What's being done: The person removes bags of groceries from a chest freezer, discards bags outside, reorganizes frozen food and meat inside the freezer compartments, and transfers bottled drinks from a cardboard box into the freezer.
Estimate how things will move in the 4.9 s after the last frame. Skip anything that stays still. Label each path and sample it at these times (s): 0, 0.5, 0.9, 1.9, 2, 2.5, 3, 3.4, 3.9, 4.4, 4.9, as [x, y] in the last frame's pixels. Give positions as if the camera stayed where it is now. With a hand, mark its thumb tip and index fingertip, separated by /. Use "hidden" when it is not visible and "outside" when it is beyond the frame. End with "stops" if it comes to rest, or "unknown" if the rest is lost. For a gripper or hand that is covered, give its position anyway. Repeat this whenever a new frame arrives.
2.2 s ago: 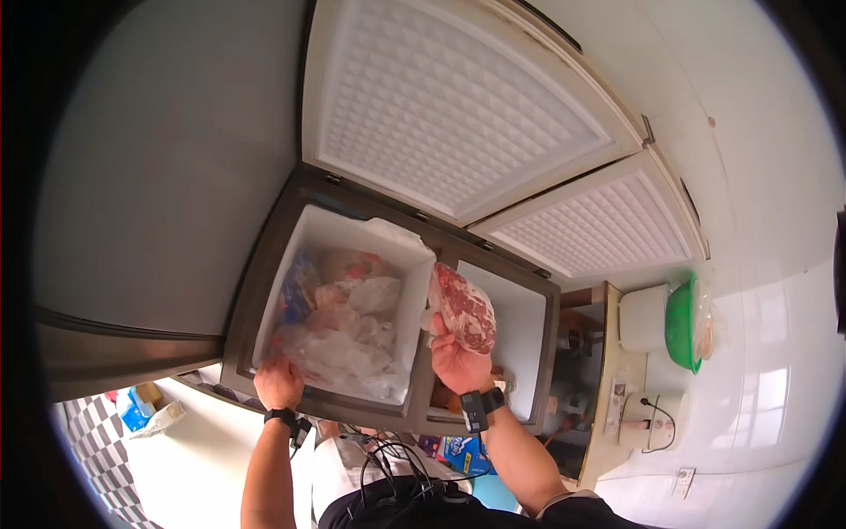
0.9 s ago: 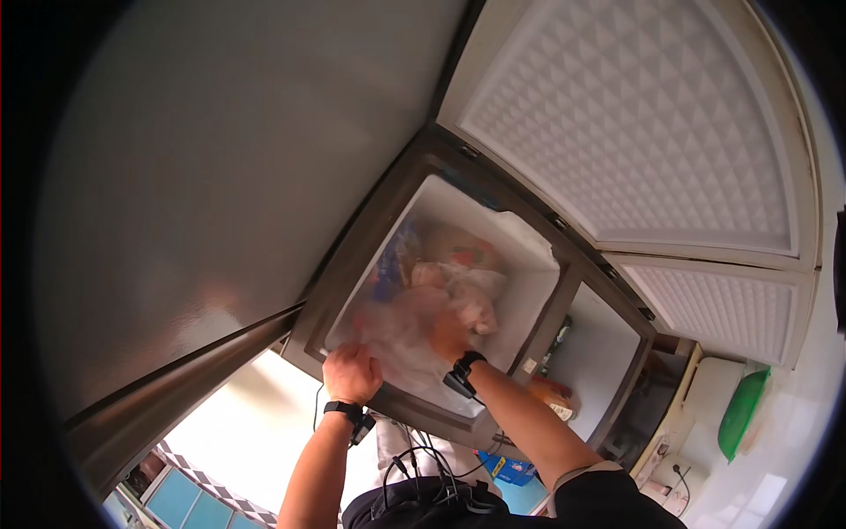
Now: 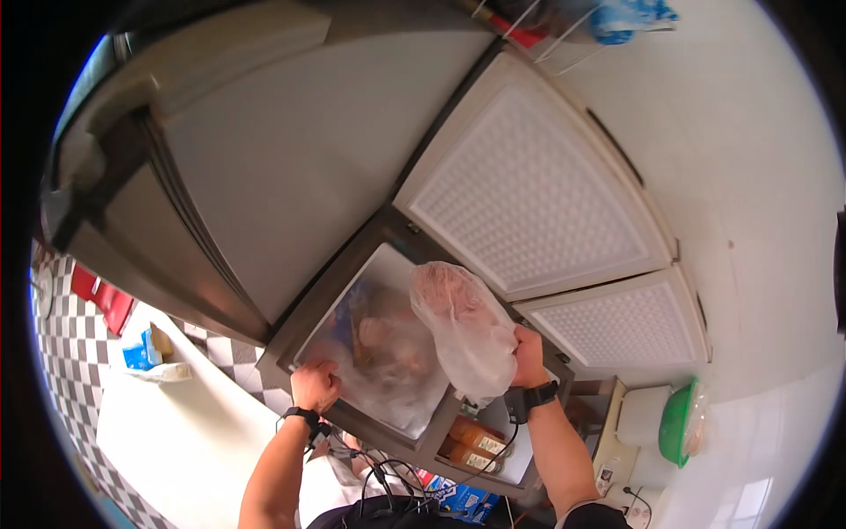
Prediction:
white plastic bag of sliced meat: [463, 328] [445, 375] [471, 397] [488, 411] [511, 414] [498, 428] [501, 426] [548, 423] [516, 407] [430, 413] [420, 423]
left hand: [338, 377]/[336, 367] [432, 349]/[426, 327] [461, 383]/[454, 352] [484, 417]/[470, 394] [486, 423]/[479, 396] [468, 415]/[466, 393] [426, 430]/[425, 410] [378, 436]/[376, 416] stops
right hand: [506, 329]/[492, 328] [497, 373]/[481, 366] [471, 411]/[500, 354] [492, 423]/[512, 395] [497, 422]/[513, 395] [507, 436]/[494, 412] [506, 431]/[499, 412] [543, 426]/[542, 414] [514, 414]/[519, 398] [427, 408]/[428, 412] [421, 425]/[421, 426]

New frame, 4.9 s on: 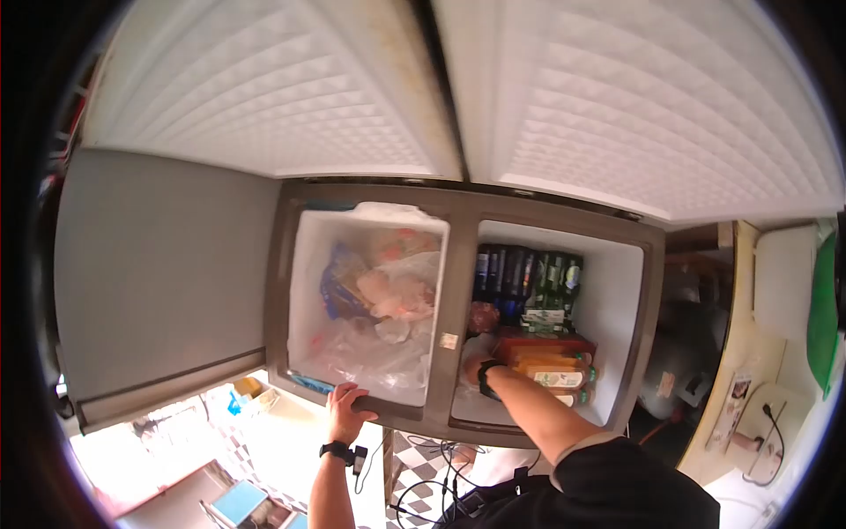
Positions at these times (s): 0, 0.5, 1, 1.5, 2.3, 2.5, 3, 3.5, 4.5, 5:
white plastic bag of sliced meat: [476, 360] [478, 377] stops
large beige freezer lid: [278, 93] [278, 93] [278, 93] [278, 85] [261, 303] [274, 317] [331, 307] [352, 303] stops
blue cardboard beer box: [559, 445] [559, 445] [559, 445] [559, 445] [559, 445] [559, 445] [559, 445] [559, 445] [598, 433] [591, 432]
left hand: [374, 419]/[365, 394] [373, 418]/[364, 394] [372, 418]/[360, 401] [332, 438]/[333, 431] [299, 447]/[303, 437] [276, 468]/[274, 451] [316, 442]/[319, 438] [388, 425]/[389, 418] [408, 413]/[400, 415] [409, 413]/[399, 417]

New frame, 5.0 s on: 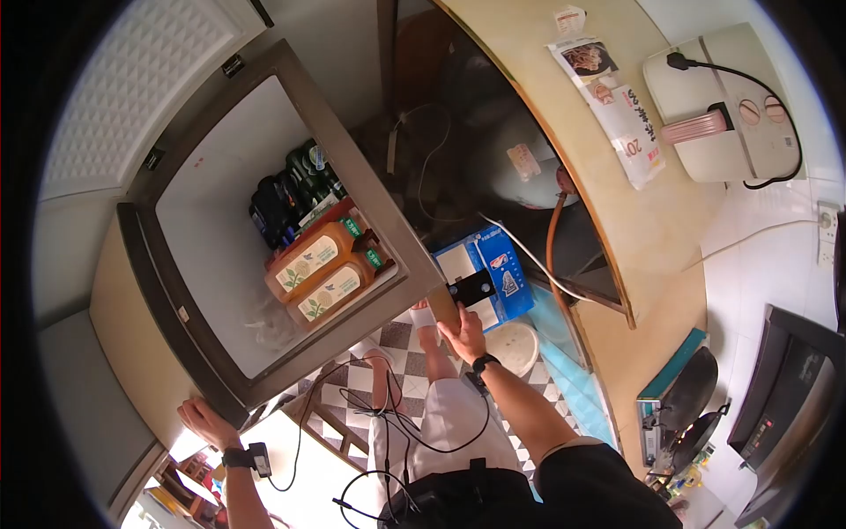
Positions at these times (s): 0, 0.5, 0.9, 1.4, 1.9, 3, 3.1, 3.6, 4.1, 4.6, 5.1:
left hand: [193, 399]/[199, 408] [194, 401]/[200, 408] [193, 401]/[197, 404] [206, 408]/[216, 413] outside [472, 327]/[473, 318] [474, 329]/[472, 320] [470, 326]/[467, 316] [474, 328]/[474, 320] [487, 357]/[498, 342] [421, 343]/[422, 337]
right hand: [437, 324]/[453, 307] [442, 313]/[456, 301] [486, 314]/[485, 308] [496, 320]/[507, 290] [491, 322]/[500, 291] [508, 310]/[534, 297] [510, 307]/[538, 301] [509, 319]/[528, 315] [532, 309]/[520, 319] [522, 319]/[529, 328] [481, 311]/[482, 310]

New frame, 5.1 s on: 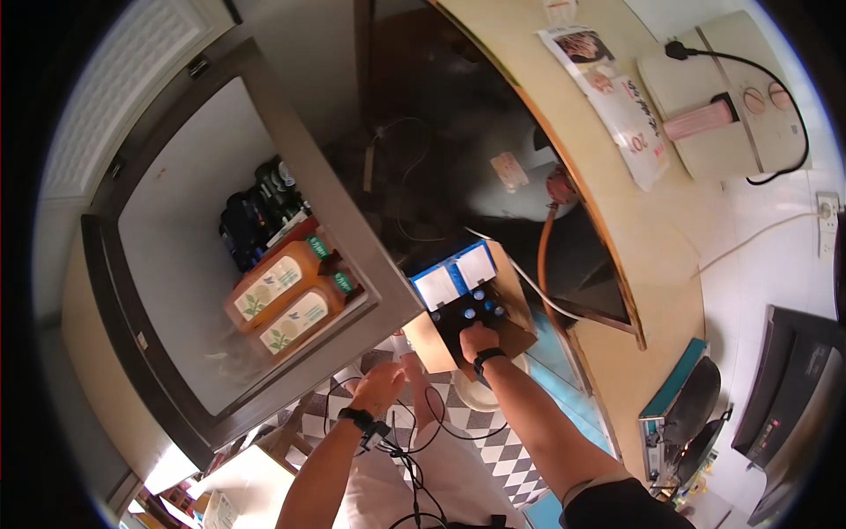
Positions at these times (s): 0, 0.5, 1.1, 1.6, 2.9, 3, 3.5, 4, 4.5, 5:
clear beer bottle with blue label: [473, 331] [469, 343] [458, 456] [112, 325] [210, 245] [211, 246] [224, 247] [242, 248] [228, 249] [216, 246]
left hand: [402, 376]/[403, 369] [358, 403]/[360, 393] [227, 461]/[225, 447] [122, 398]/[85, 329] [121, 391]/[90, 325] stops
right hand: [466, 337]/[468, 337] [475, 350]/[478, 354] [582, 513]/[594, 496] [121, 331]/[139, 355] [227, 272]/[227, 276] [227, 279]/[227, 282] [239, 286]/[242, 286] [263, 293]/[268, 274] [242, 288]/[254, 278] [226, 282]/[235, 281]

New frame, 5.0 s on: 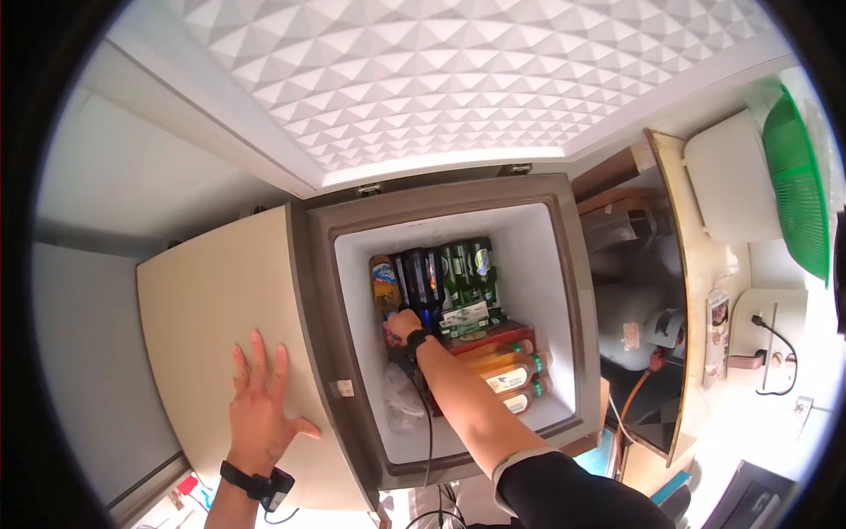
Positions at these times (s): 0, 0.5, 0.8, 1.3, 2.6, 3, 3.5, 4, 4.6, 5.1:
clear beer bottle with blue label: [386, 287] [471, 298] [494, 281] [497, 273] [458, 304] [451, 305] [454, 297] stops
clear beer bottle with blue label: hidden hidden hidden hidden hidden hidden hidden hidden [559, 421] [544, 411]
right hand: [386, 325]/[390, 326] [476, 323]/[476, 322] [496, 308]/[497, 307] [499, 309]/[499, 311] [493, 314]/[494, 297] [485, 299]/[483, 291] [488, 293]/[490, 289] [575, 324]/[574, 311] [554, 421]/[553, 427] [537, 405]/[532, 405]

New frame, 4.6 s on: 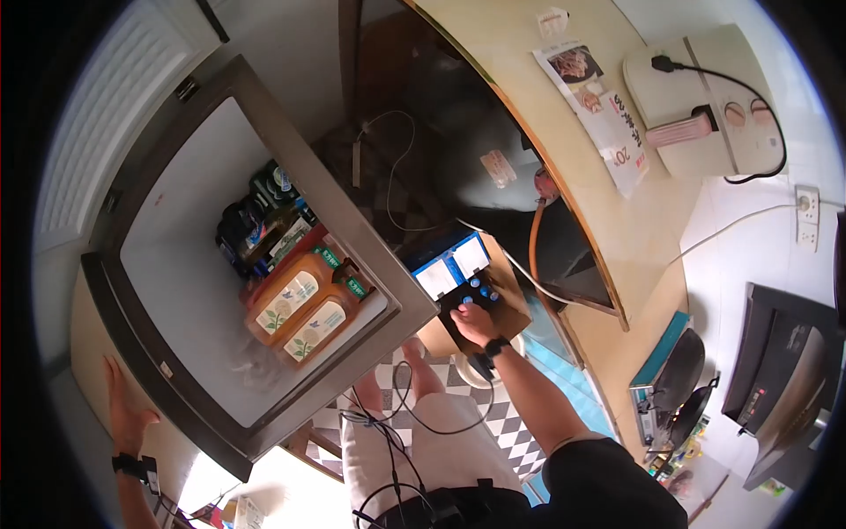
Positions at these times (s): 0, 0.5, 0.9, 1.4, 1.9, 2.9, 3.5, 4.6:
clear beer bottle with blue label: [463, 308] [453, 301] [460, 303] [476, 363] [206, 392] [202, 266] [231, 260] [212, 262]
right hand: [453, 310]/[461, 318] [439, 298]/[437, 300] [438, 295]/[440, 302] [515, 378]/[517, 389] [286, 434]/[287, 393] [221, 283]/[226, 282] [273, 292]/[267, 291] [253, 314]/[254, 289]

